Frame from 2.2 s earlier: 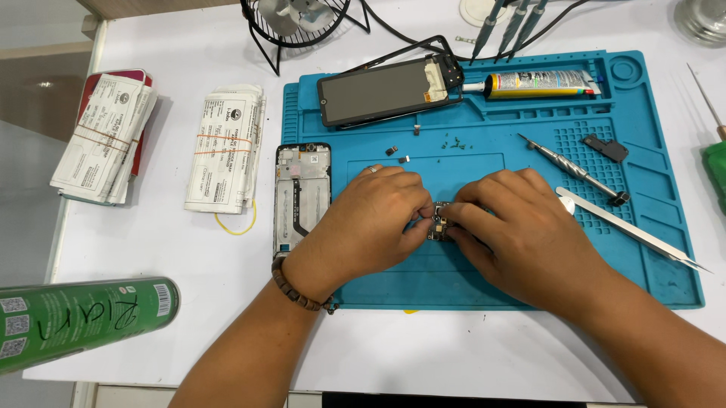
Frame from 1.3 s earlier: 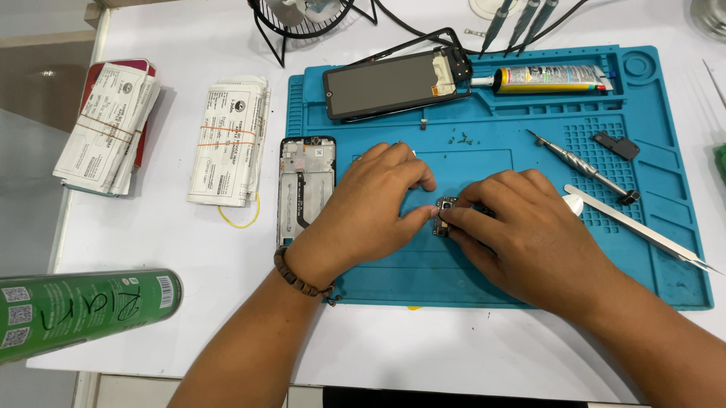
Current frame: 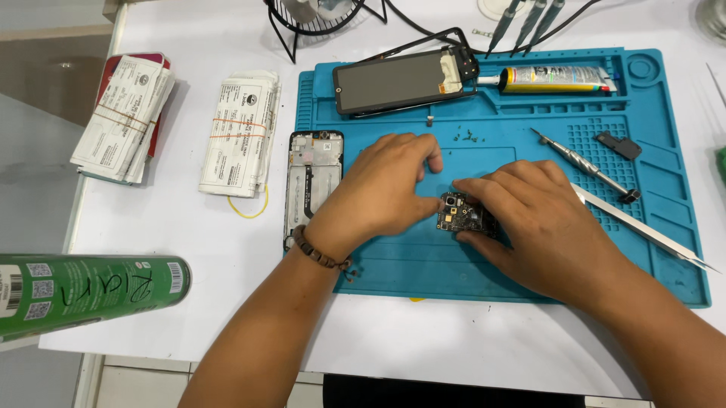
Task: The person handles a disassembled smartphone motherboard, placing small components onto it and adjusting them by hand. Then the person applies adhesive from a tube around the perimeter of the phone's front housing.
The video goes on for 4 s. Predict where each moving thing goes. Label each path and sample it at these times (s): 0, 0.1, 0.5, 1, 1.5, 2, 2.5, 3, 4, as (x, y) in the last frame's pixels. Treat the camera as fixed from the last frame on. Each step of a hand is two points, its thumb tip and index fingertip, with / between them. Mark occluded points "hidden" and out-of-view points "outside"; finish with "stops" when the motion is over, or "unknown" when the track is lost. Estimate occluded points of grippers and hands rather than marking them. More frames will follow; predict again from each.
black smartphone motherboard: (465, 214) (467, 213) (478, 203) (480, 201) (481, 201) (487, 197) (485, 199) (485, 197) (465, 222)
left hand: (439, 205)/(434, 177) (441, 204)/(433, 187) (444, 192)/(442, 200) (442, 190)/(441, 197) (446, 193)/(440, 202) (449, 187)/(446, 198) (449, 193)/(445, 201) (447, 183)/(447, 193) (409, 154)/(407, 141)
right hand: (462, 236)/(458, 188) (460, 236)/(461, 189) (464, 220)/(480, 184) (466, 217)/(486, 189) (468, 217)/(492, 196) (472, 215)/(499, 188) (471, 218)/(498, 193) (471, 216)/(496, 186) (461, 242)/(453, 204)

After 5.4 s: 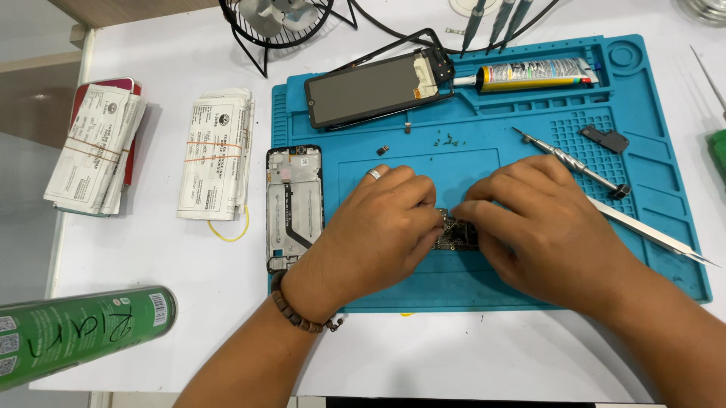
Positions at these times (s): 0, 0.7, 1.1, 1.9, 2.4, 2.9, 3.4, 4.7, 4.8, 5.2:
black smartphone motherboard: (456, 231) (451, 232) (450, 233) (453, 231) (449, 230) (445, 232) stops
left hand: (441, 225)/(420, 234) (435, 222)/(416, 238) (436, 226)/(422, 235) (374, 158)/(374, 149) (429, 219)/(433, 194) (429, 223)/(432, 194) (430, 221)/(431, 192) (438, 232)/(430, 229) stops
right hand: (475, 218)/(457, 215) (462, 231)/(450, 232) (465, 228)/(448, 229) (523, 184)/(492, 188) (462, 235)/(436, 224) (468, 233)/(438, 221) (473, 228)/(446, 222) (457, 230)/(449, 224) stops

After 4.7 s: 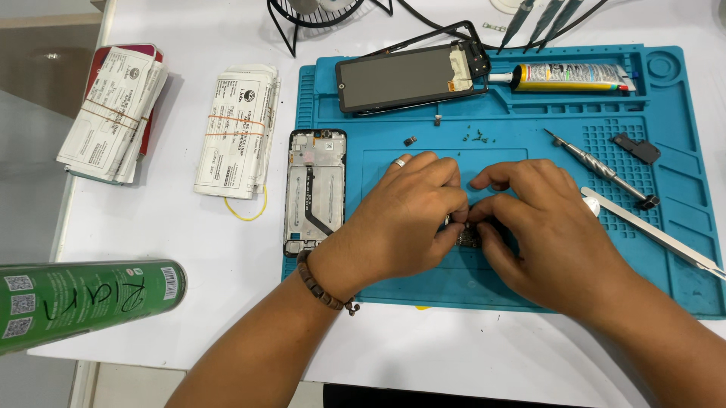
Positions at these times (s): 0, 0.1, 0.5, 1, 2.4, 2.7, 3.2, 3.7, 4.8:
black smartphone motherboard: (468, 232) (469, 232) (468, 232) (468, 235) (470, 236) (473, 241) (484, 240) (481, 229) (486, 228)
left hand: (462, 227)/(455, 224) (462, 226)/(455, 223) (462, 226)/(453, 223) (460, 224)/(452, 226) (461, 227)/(453, 229) (462, 231)/(454, 232) (458, 228)/(457, 230) (446, 219)/(444, 227) (494, 217)/(479, 220)
right hand: (482, 227)/(474, 220) (481, 226)/(471, 220) (481, 227)/(473, 220) (480, 223)/(471, 223) (485, 225)/(475, 226) (488, 219)/(476, 229) (546, 178)/(542, 163) (486, 257)/(484, 208) (499, 218)/(481, 194)

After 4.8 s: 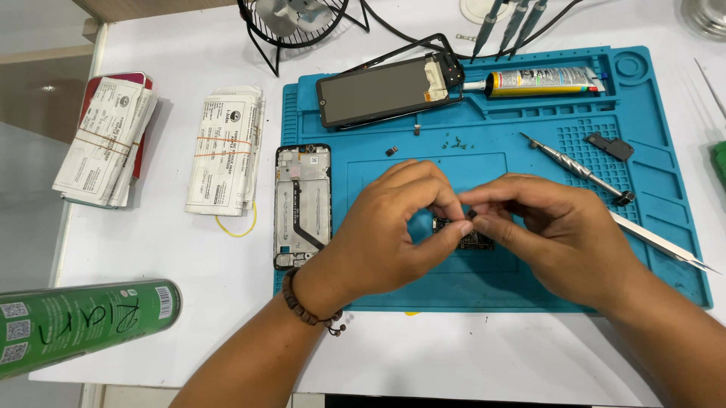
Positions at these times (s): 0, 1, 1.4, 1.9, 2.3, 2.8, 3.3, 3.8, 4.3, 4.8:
black smartphone motherboard: (467, 235) (467, 235) (449, 228) stops
small silver camera module: (470, 214) (458, 227) hidden hidden hidden hidden hidden hidden hidden hidden
left hand: (468, 223)/(454, 226) (447, 222)/(449, 236) (420, 216)/(415, 225) (431, 228)/(413, 223) (432, 230)/(415, 222) (430, 229)/(416, 221) (436, 232)/(416, 216) stops
right hand: (478, 223)/(459, 200) (459, 243)/(467, 228) (451, 243)/(452, 232) (445, 240)/(446, 232) (447, 241)/(445, 232) stops

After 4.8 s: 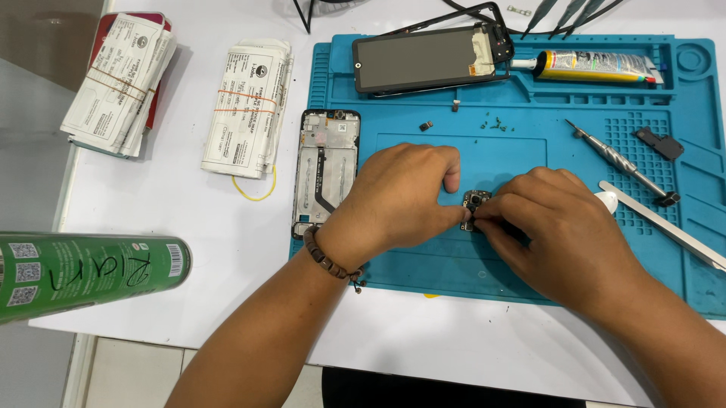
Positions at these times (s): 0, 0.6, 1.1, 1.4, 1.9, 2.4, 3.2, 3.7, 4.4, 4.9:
black smartphone motherboard: (475, 211) (476, 212) (477, 211) (476, 212) (477, 212) (484, 214) (494, 216) stops
small camera module with silver connector: (455, 105) (455, 105) (455, 105) (455, 105) (455, 105) (455, 105) (455, 105) (455, 105) (455, 105) (471, 128)
left hand: (462, 212)/(447, 194) (458, 212)/(448, 194) (449, 208)/(441, 207) (457, 209)/(442, 202) (460, 211)/(446, 199) (459, 212)/(446, 197) (423, 132)/(421, 129) (426, 133)/(424, 130) (441, 130)/(441, 122) (455, 107)/(441, 114)
right hand: (480, 225)/(478, 216) (481, 225)/(479, 217) (481, 222)/(482, 218) (480, 221)/(483, 215) (481, 223)/(485, 217) (494, 210)/(496, 204) (522, 191)/(529, 182) (517, 191)/(521, 183) (526, 188)/(529, 181) (540, 184)/(541, 178)

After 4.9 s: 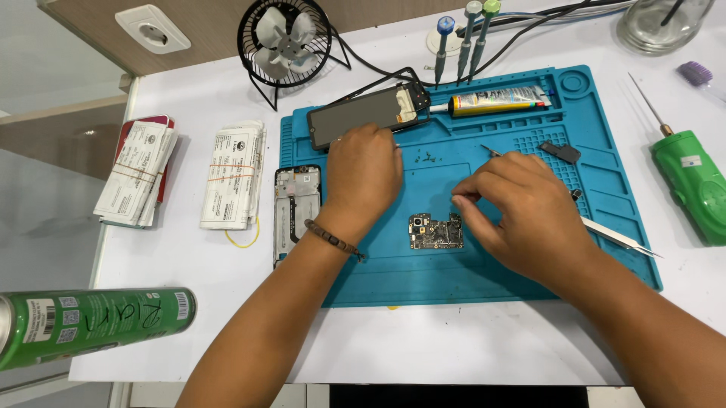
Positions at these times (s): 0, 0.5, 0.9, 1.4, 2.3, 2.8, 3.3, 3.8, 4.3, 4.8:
small camera module with silver connector: (404, 165) (417, 184) (425, 219) (421, 219) (422, 219) (422, 224) (420, 221) (420, 221) hidden hidden
left hand: (396, 149)/(386, 156) (415, 187)/(409, 190) (420, 221)/(409, 228) (413, 225)/(400, 228) (417, 230)/(413, 227) (418, 225)/(413, 225) (418, 228)/(414, 224) (419, 228)/(415, 224) (412, 217)/(414, 217) (396, 206)/(393, 200)
right hand: (457, 201)/(457, 196) (453, 204)/(457, 197) (437, 224)/(432, 221) (431, 229)/(433, 224) (428, 233)/(430, 227) (437, 228)/(435, 221) (443, 236)/(430, 232) (441, 240)/(435, 233) (440, 235)/(431, 231) (440, 226)/(425, 218)

